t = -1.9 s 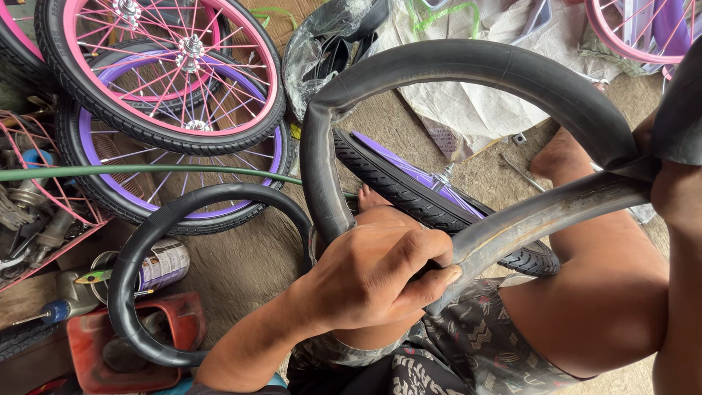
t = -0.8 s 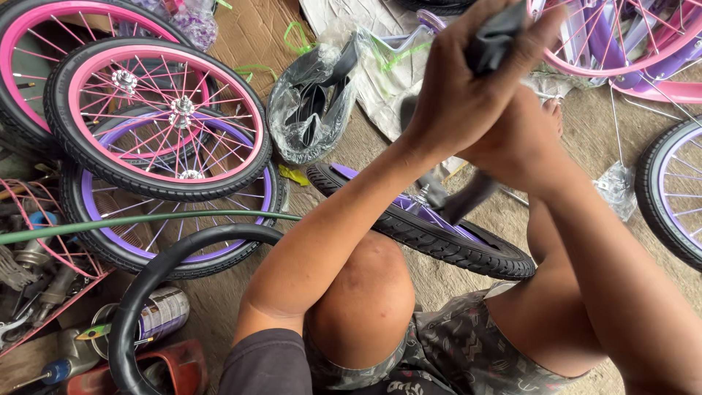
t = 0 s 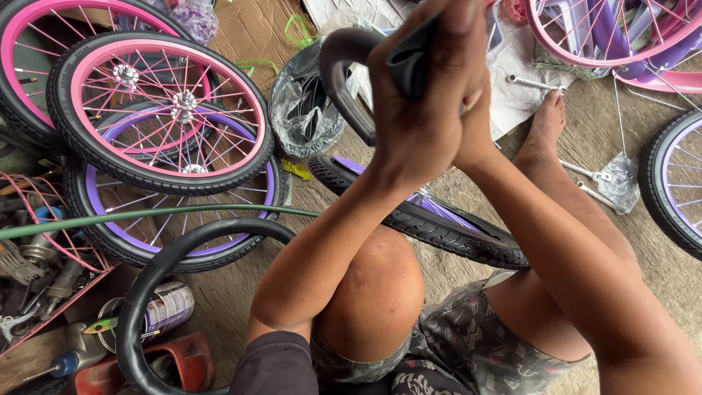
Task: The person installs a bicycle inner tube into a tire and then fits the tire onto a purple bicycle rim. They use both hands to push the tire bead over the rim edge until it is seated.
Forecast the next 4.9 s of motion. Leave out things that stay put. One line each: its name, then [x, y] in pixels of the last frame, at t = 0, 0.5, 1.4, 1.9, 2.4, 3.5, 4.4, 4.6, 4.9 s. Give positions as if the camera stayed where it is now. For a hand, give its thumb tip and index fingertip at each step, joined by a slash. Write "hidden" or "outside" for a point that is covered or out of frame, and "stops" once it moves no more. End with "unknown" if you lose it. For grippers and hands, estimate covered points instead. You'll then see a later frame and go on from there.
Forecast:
black rubber inner tube: [395, 71] [405, 96] [481, 110] [472, 128] [470, 102] [457, 149] [539, 150] [538, 156] [664, 233]
left hand: [464, 32]/[490, 17] [429, 13]/[441, 65] [480, 158]/[473, 43] [452, 99]/[457, 87] [450, 83]/[467, 58] [456, 122]/[473, 76] [659, 211]/outside [661, 216]/outside [651, 194]/[700, 152]
right hand: [427, 77]/[433, 61] [414, 120]/[422, 86] [462, 128]/[492, 75] [468, 110]/[487, 89] [440, 144]/[468, 58] [500, 164]/[494, 121] [588, 182]/[608, 149] [593, 186]/[613, 154] [611, 161]/[631, 128]

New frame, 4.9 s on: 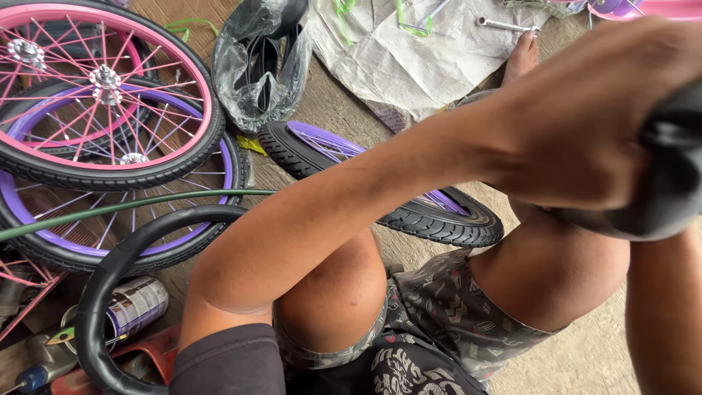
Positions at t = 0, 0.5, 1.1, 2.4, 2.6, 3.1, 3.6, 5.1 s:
black rubber inner tube: [653, 187] [643, 177] [647, 183] [647, 168] [649, 168] [614, 174] [497, 229] [486, 226]
left hand: [647, 149]/outside [634, 145]/[692, 92] [641, 154]/[694, 98] [634, 152]/outside [615, 152]/outside [562, 178]/outside [481, 247]/[516, 183] [476, 239]/[484, 189]
right hand: [596, 107]/[618, 67] [583, 94]/[611, 48] [585, 96]/[612, 54] [588, 91]/[596, 64] [562, 100]/[583, 65] [545, 158]/[544, 127] [522, 208]/[499, 185] [521, 213]/[524, 210]

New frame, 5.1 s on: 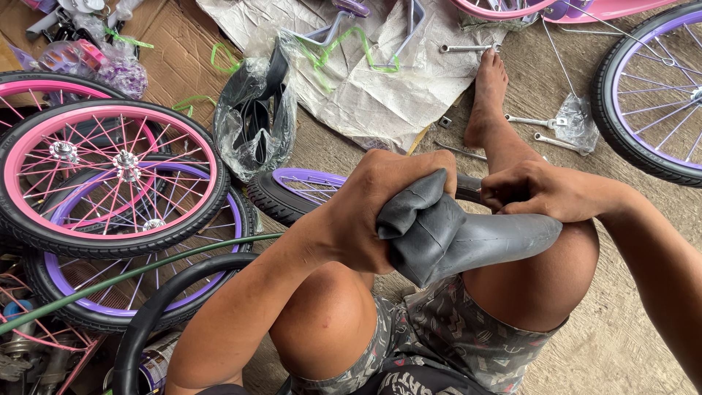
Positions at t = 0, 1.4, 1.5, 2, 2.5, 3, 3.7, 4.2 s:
black rubber inner tube: [461, 236] [461, 234] [461, 234] [463, 233] [461, 230] [471, 220] [471, 219] [477, 210]
left hand: [435, 251]/[429, 205] [443, 252]/[433, 201] [445, 251]/[435, 201] [439, 249]/[435, 202] [438, 245]/[433, 200] [448, 237]/[447, 188] [455, 245]/[449, 191] [460, 233]/[453, 180]
right hand: [503, 217]/[507, 214] [488, 213]/[502, 216] [490, 212]/[495, 216] [484, 214]/[492, 222] [491, 219]/[468, 211] [492, 217]/[456, 199] [498, 219]/[472, 214] [494, 186]/[471, 179]

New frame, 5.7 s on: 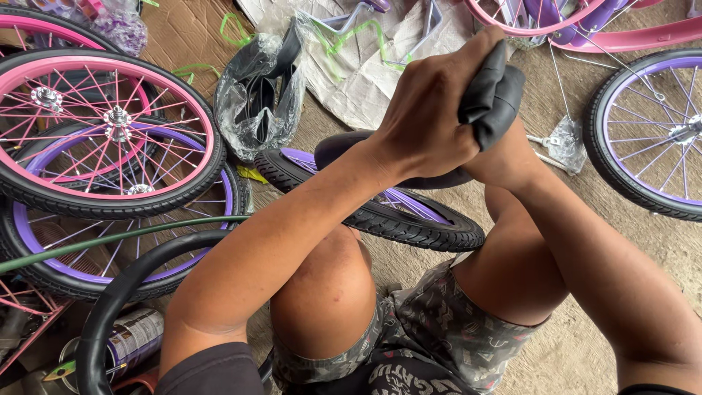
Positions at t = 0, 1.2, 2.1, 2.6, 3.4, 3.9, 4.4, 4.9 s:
black rubber inner tube: [483, 115] [439, 103] [486, 142] [468, 105] [534, 176] [609, 218] [614, 232] [593, 311]
left hand: [482, 104]/[500, 42] [422, 48]/[437, 33] [484, 160]/[519, 92] [452, 102]/[454, 74] [484, 137]/[499, 129] [591, 179]/[637, 84] [590, 226]/[651, 128] [536, 326]/[599, 276]
right hand: [447, 139]/[452, 112] [427, 142]/[441, 78] [451, 140]/[450, 111] [454, 156]/[443, 78] [569, 234]/[517, 205] [612, 325]/[555, 284] [600, 353]/[550, 312] [587, 354]/[553, 311]

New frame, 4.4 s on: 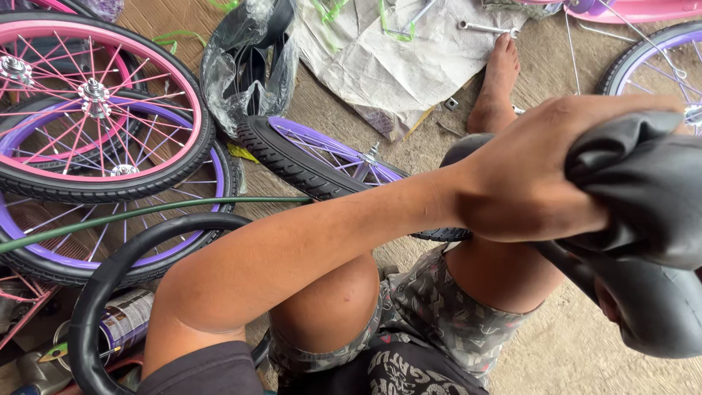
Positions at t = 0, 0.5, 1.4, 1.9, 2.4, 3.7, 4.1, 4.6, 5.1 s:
black rubber inner tube: [636, 225] [605, 305] [535, 234] [529, 230] [536, 225] stops
left hand: [616, 220]/outside [547, 323]/[622, 275] [435, 383]/[431, 363] [434, 380]/[435, 362] [433, 372]/[439, 358] [427, 375]/[443, 361] [426, 376]/[441, 362] stops
right hand: [604, 343]/[555, 301] [590, 343]/[558, 301] [504, 312]/[527, 316] [510, 320]/[513, 319] [508, 303]/[519, 311] [502, 304]/[512, 311] stops

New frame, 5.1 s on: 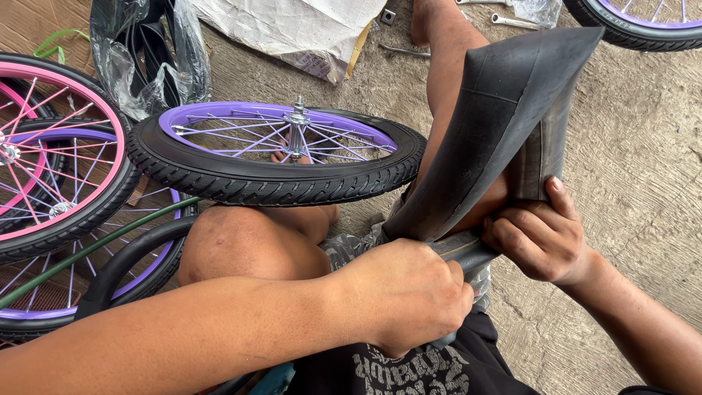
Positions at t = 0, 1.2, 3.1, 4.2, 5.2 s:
black rubber inner tube: [502, 132] [462, 84] hidden [447, 132] [425, 188]
purple wheel with black tire: [281, 148] [281, 148] [292, 44] [330, 93] [323, 49]
left hand: [413, 316]/[430, 298] [285, 102]/[246, 24] [258, 21]/[231, 16] [287, 125]/[263, 99] [366, 80]/[372, 71]
right hand: [485, 223]/[496, 225] [518, 190]/[518, 155] unknown

